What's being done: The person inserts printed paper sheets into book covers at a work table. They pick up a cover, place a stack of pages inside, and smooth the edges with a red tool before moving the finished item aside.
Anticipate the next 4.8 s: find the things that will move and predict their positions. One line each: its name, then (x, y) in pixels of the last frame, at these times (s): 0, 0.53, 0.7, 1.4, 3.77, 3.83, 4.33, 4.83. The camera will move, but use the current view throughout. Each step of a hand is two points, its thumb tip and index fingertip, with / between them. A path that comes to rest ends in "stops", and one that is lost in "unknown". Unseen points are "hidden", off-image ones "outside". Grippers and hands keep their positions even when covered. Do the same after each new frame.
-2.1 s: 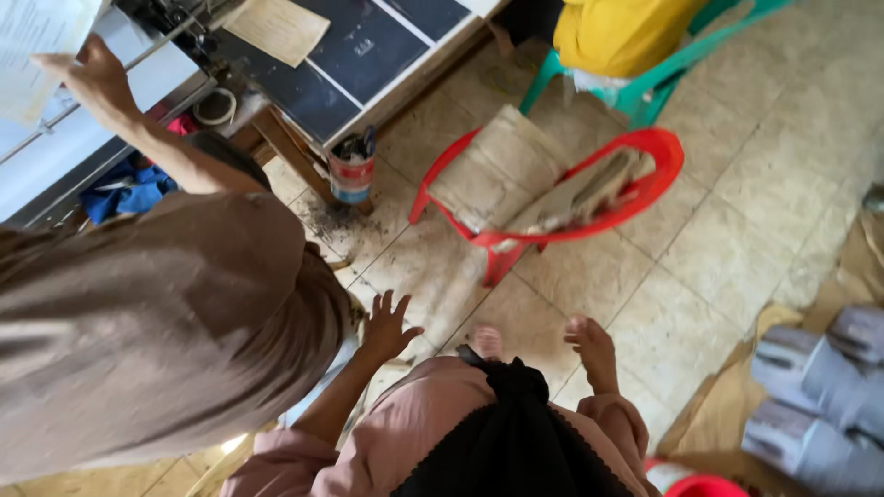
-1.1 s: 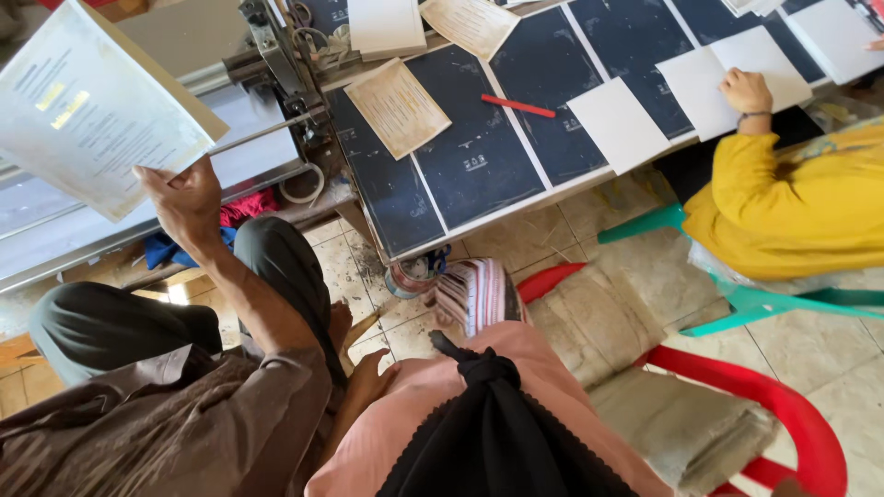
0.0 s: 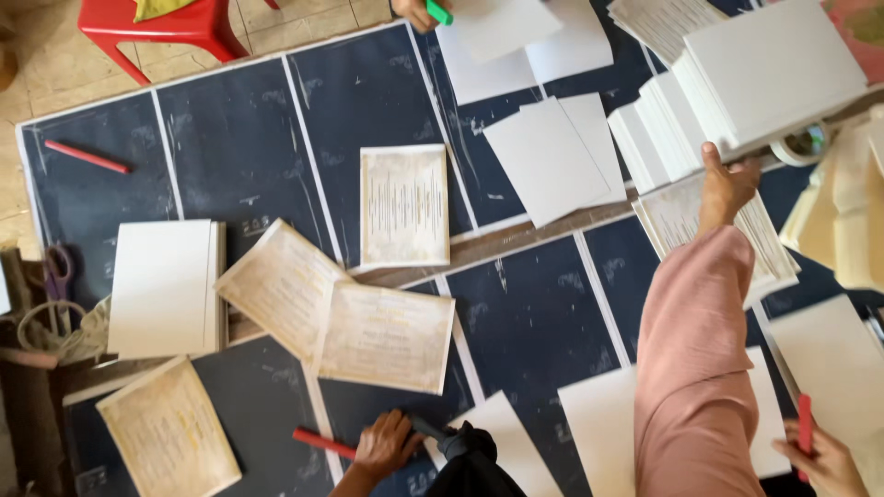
stack of white boards: (773, 69) (771, 66) (760, 97) (529, 469) outside stops
floral printed card with gold lettering: (168, 431) (168, 431) (168, 431) (168, 431) (168, 431) (168, 431) (168, 431) outside
left hand: (420, 433)/(405, 428) (429, 439)/(411, 444) (429, 446)/(412, 448) (430, 422)/(418, 426) outside outside (288, 465)/(236, 462) outside
right hand: (708, 144)/(733, 157) (819, 109)/(800, 123) (780, 149)/(770, 149) (594, 486)/(592, 468) unknown

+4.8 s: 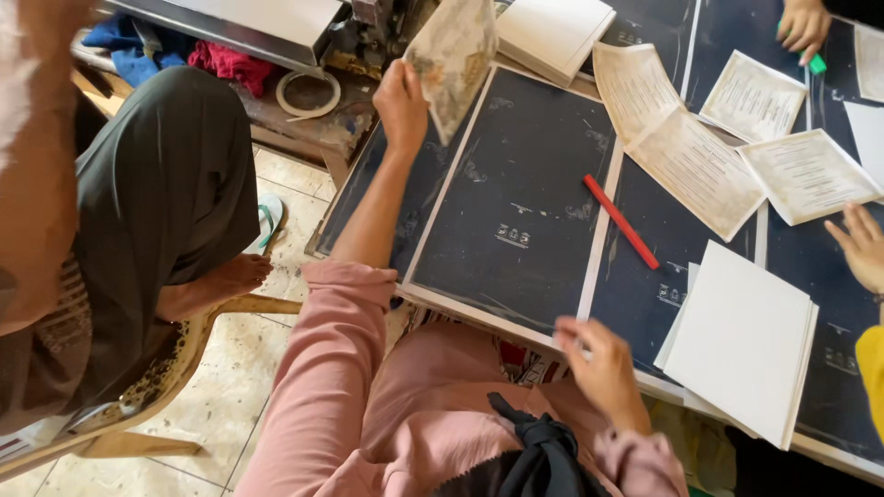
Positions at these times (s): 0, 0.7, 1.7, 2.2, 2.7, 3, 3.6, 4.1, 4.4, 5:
red stick tool: (620, 221) (635, 147) (662, 175) (707, 98) (744, 232) (805, 345) (803, 448) (848, 405) (708, 289) (686, 299)
stack of white boards: (739, 342) (739, 342) (739, 342) (739, 342) (739, 342) (739, 342) (741, 328) (731, 289) stops
floral printed card with gold lettering: (453, 58) (431, 70) stops
cream printed folded cover: (696, 173) (696, 173) (711, 175) (665, 113) (584, 199) (534, 264) (575, 253) (569, 241) stops
left hand: (410, 71)/(415, 91) (461, 192)/(439, 197) (474, 247)/(466, 232) (514, 200)/(512, 183) (484, 203)/(499, 188) (434, 214)/(429, 217) (460, 224)/(461, 225) (459, 224)/(460, 227) (461, 221)/(463, 219) (485, 237)/(481, 208)
right hand: (560, 338)/(561, 322) (631, 160)/(655, 163) (666, 186)/(674, 187) (675, 137)/(666, 147) (673, 238)/(671, 240) (758, 351)/(783, 357) (770, 403)/(754, 418) (786, 384)/(817, 415) (670, 299)/(723, 332) (692, 319)/(705, 333)

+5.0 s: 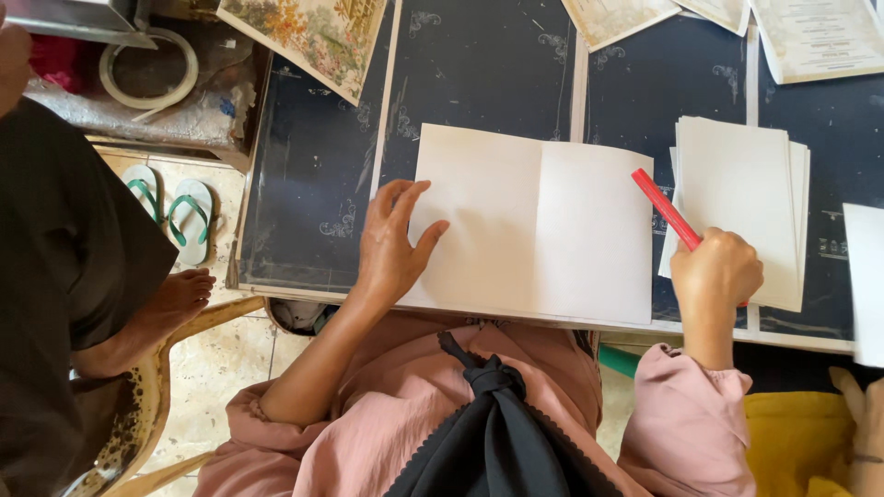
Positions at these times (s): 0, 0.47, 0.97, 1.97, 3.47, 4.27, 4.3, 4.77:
red stick tool: (677, 222) (760, 277) (532, 240) (706, 330) (590, 50) (736, 299) (735, 308) (798, 223)
cream printed folded cover: (536, 224) (536, 224) (536, 224) (545, 222) (421, 157) (421, 157) (421, 157) hidden
cream printed folded cover: (616, 18) hidden hidden hidden outside (537, 210) (544, 214) (549, 228)
white and tan insert board: hidden (688, 171) (490, 209) (471, 215) hidden hidden hidden hidden
left hand: (441, 221)/(428, 185) (481, 266)/(471, 209) (424, 261)/(420, 218) (502, 280)/(511, 229) (451, 249)/(441, 189) (397, 285)/(395, 286) (396, 288)/(395, 289) (376, 295)/(374, 293)
right hand: (685, 243)/(700, 256) (700, 263)/(707, 296) (525, 263)/(543, 249) (679, 307)/(681, 287) (608, 49)/(604, 43) (677, 298)/(679, 304) (681, 309)/(683, 315) (750, 244)/(816, 245)

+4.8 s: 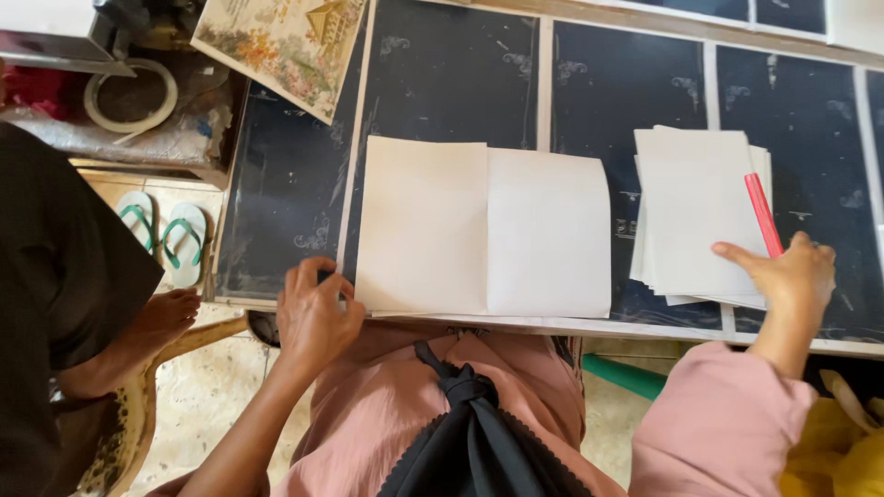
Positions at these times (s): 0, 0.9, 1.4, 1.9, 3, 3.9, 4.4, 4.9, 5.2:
red stick tool: (765, 221) (547, 253) (522, 260) (679, 308) (522, 134) (664, 14) (508, 299) (473, 306) (503, 264)
cream printed folded cover: (486, 231) (486, 231) (486, 231) (483, 219) (423, 219) (423, 219) hidden hidden hidden
cream printed folded cover: hidden hidden hidden hidden hidden outside (424, 225) (468, 203) (464, 200)
white insert board: hidden (475, 204) (439, 222) (433, 223) hidden hidden hidden hidden hidden
left hand: (352, 303)/(350, 301) (403, 253)/(391, 210) (384, 273)/(386, 233) (435, 294)/(451, 245) (406, 300)/(396, 226) (392, 270)/(382, 224) (392, 266)/(402, 253) (440, 258)/(435, 240) (450, 278)/(443, 272)
right hand: (719, 243)/(786, 242) (524, 267)/(540, 244) (528, 270)/(542, 253) (671, 274)/(645, 253) (538, 142)/(526, 126) (620, 29)/(616, 34) (466, 328)/(485, 284) (468, 291)/(469, 292) (454, 292)/(457, 279)

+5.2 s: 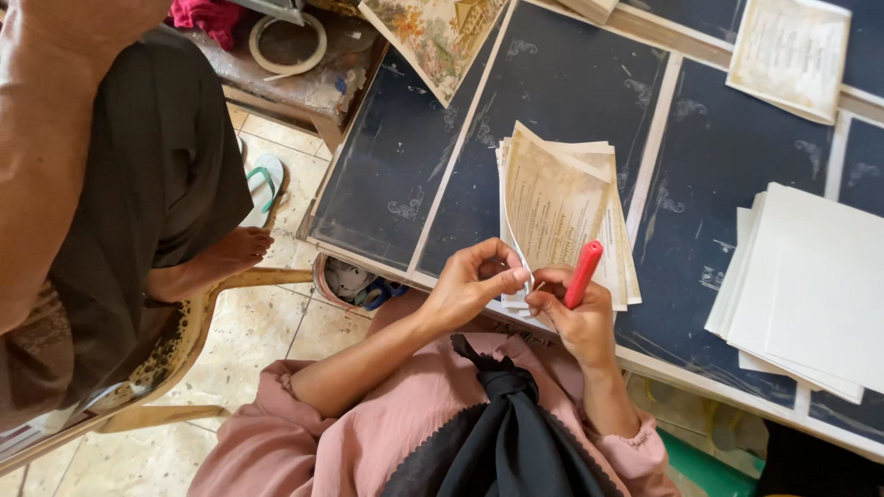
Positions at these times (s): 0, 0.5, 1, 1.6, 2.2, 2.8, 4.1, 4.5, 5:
red stick tool: (581, 276) (627, 264) (783, 369) (882, 330) outside outside (711, 392) (672, 379) (545, 314)
cream printed folded cover: (555, 207) (570, 229) (587, 232) (588, 245) (588, 245) (588, 245) (588, 245) (595, 239) (544, 226)
white insert board: hidden hidden hidden hidden (877, 292) (859, 295) (529, 226) (519, 226) hidden
left hand: (528, 275)/(520, 269) (497, 271)/(499, 268) (452, 258)/(440, 255) (439, 262)/(433, 240) (523, 299)/(521, 274) (513, 268)/(513, 251) (541, 298)/(559, 250) (532, 297)/(550, 255) (509, 283)/(506, 221)
right hand: (525, 290)/(530, 280) (585, 287)/(591, 275) (736, 357)/(747, 357) (811, 336)/(863, 368) (883, 372)/outside (874, 366)/outside (669, 381)/(651, 372) (613, 373)/(617, 342) (552, 328)/(561, 309)

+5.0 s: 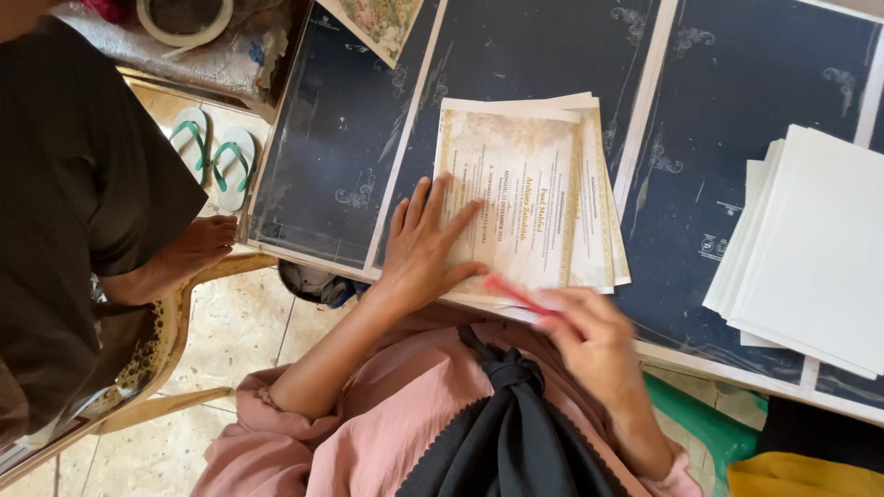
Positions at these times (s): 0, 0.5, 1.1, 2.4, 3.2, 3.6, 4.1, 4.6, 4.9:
red stick tool: (529, 304) (591, 295) outside (573, 249) outside (849, 15) (846, 28) (624, 196) (732, 325)
stack of white boards: (808, 248) (808, 248) (805, 240) (778, 225) stops
cream printed folded cover: (506, 204) (506, 204) (506, 204) (518, 217) stops
cream printed folded cover: hidden hidden hidden hidden outside outside outside (602, 123) (612, 194)
left hand: (488, 271)/(480, 200) (500, 278)/(492, 212) (498, 277)/(495, 214) (493, 272)/(484, 202) (497, 226)/(485, 176) (473, 206)/(466, 168) (591, 323)/(590, 285) (571, 205)/(556, 165) (474, 252)/(461, 217)
right hand: (537, 320)/(546, 297) (582, 296)/(613, 273) (878, 270)/outside (549, 266)/(578, 245) outside (870, 25)/(874, 12) (872, 30)/(865, 23) (636, 214)/(642, 206) (666, 312)/(665, 320)

